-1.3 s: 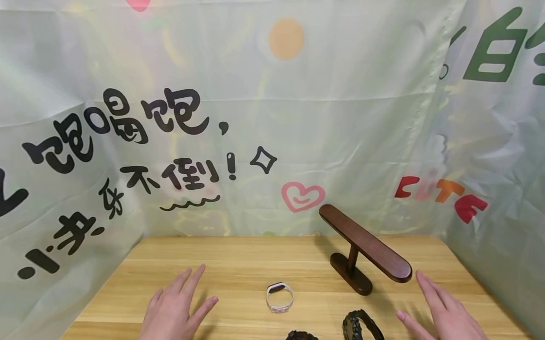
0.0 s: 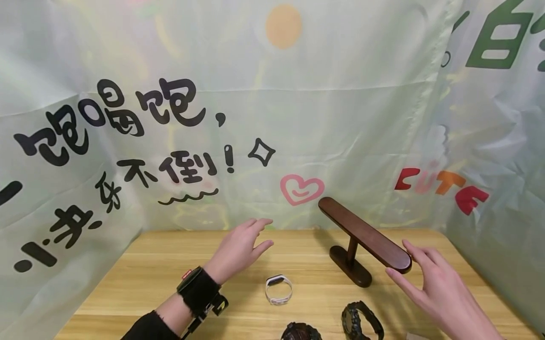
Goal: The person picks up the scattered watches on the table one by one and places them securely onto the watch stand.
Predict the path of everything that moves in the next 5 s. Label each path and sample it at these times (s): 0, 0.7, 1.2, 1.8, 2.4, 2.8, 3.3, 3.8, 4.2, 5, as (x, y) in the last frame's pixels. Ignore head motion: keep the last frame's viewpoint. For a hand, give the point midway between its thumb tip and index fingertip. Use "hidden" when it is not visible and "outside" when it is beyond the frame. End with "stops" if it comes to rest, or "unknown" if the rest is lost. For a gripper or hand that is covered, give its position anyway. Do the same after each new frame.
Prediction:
dark wooden T-bar watch stand: (359, 238) (358, 237) (354, 238) (343, 241) (329, 244) (323, 244) (321, 243) (317, 243) (311, 243) (297, 238)
left hand: (277, 233) (297, 224) (302, 221) (302, 217) (300, 216) (295, 220) (290, 223) (284, 225) (277, 228) (262, 231)
right hand: (402, 257) (396, 256) (392, 258) (379, 259) (367, 261) (362, 260) (365, 257) (364, 250) (358, 246) (344, 237)

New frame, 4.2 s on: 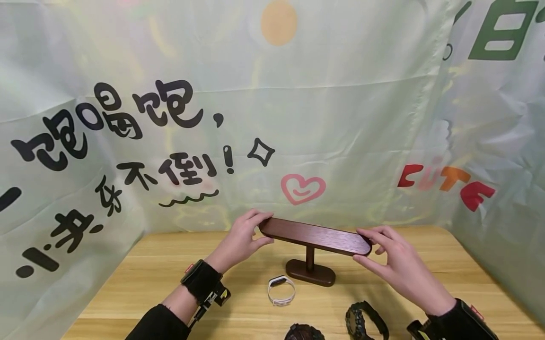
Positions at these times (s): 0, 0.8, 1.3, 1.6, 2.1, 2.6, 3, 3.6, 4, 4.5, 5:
dark wooden T-bar watch stand: (313, 243) (299, 238) (292, 238) (290, 238) stops
left hand: (278, 228) (263, 232) (257, 233) (255, 232) (255, 232) (255, 232) (255, 232) (248, 235) stops
right hand: (361, 246) (346, 236) (340, 232) (338, 231) (338, 231) (338, 231) (337, 231) (361, 245) (364, 291) (366, 311) (363, 317)

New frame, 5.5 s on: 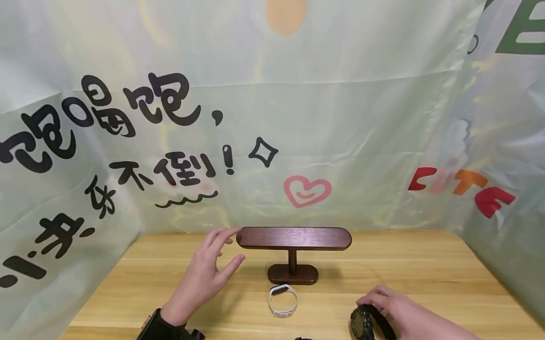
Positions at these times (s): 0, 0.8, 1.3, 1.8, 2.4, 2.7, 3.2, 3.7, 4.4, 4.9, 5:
black and olive sports watch: (370, 324) (357, 299) (342, 285) (333, 272) (321, 266) (312, 265) (296, 267) (289, 269) (289, 269) (287, 267) (284, 265)
left hand: (247, 244) (249, 245) (255, 249) (267, 258) (281, 271) (287, 278) (291, 287) (289, 292) (290, 293) (287, 290) (284, 288)
right hand: (371, 326) (356, 302) (343, 287) (336, 276) (325, 268) (315, 269) (300, 269) (294, 270) (293, 271) (294, 269) (297, 266)

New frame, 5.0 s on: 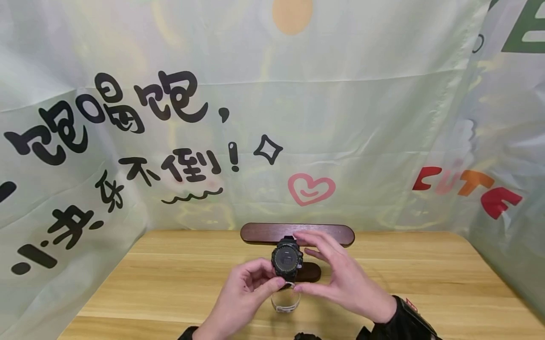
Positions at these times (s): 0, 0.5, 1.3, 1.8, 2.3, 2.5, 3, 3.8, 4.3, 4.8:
black and olive sports watch: (287, 260) (270, 243) (241, 223) (231, 219) (231, 224) (235, 227) (241, 231) (248, 233) (253, 234) (258, 234)
left hand: (287, 283) (270, 268) (242, 246) (233, 240) (233, 243) (237, 245) (244, 251) (246, 241) (252, 242) (258, 242)
right hand: (299, 261) (332, 233) (341, 233) stops

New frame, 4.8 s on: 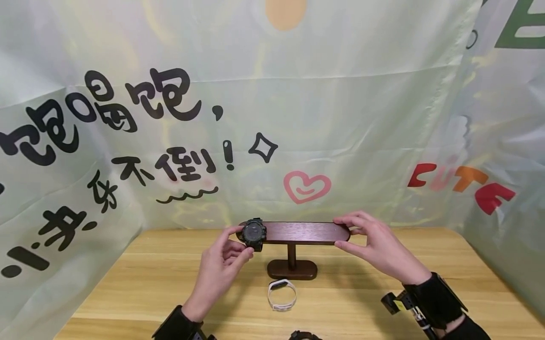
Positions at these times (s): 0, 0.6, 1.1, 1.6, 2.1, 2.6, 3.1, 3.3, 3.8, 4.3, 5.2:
black and olive sports watch: (254, 233) (261, 234) (268, 233) (275, 234) (281, 233) stops
left hand: (253, 241) (261, 242) (267, 242) (274, 242) (280, 242) (280, 242) (278, 243) (278, 243) (278, 244) (284, 249) (318, 309)
right hand: (339, 233) (339, 234) (340, 233) (339, 233) (340, 233) (340, 233) (340, 233) (339, 233) (340, 235) (340, 234) (332, 246)

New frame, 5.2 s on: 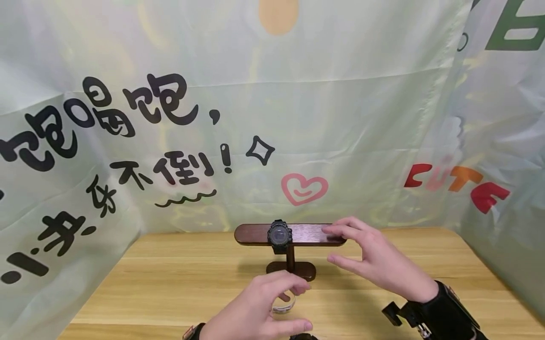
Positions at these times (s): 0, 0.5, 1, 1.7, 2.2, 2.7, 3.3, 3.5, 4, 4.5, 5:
black digital sports watch: (303, 337) (303, 337) (303, 337) hidden hidden hidden (316, 339) (315, 338) (310, 331) (304, 317) (300, 301)
left hand: (316, 310) (323, 331) outside outside outside outside outside outside (322, 334) (317, 320) (311, 303)
right hand: (329, 247) (327, 268) (328, 289) (335, 308) stops

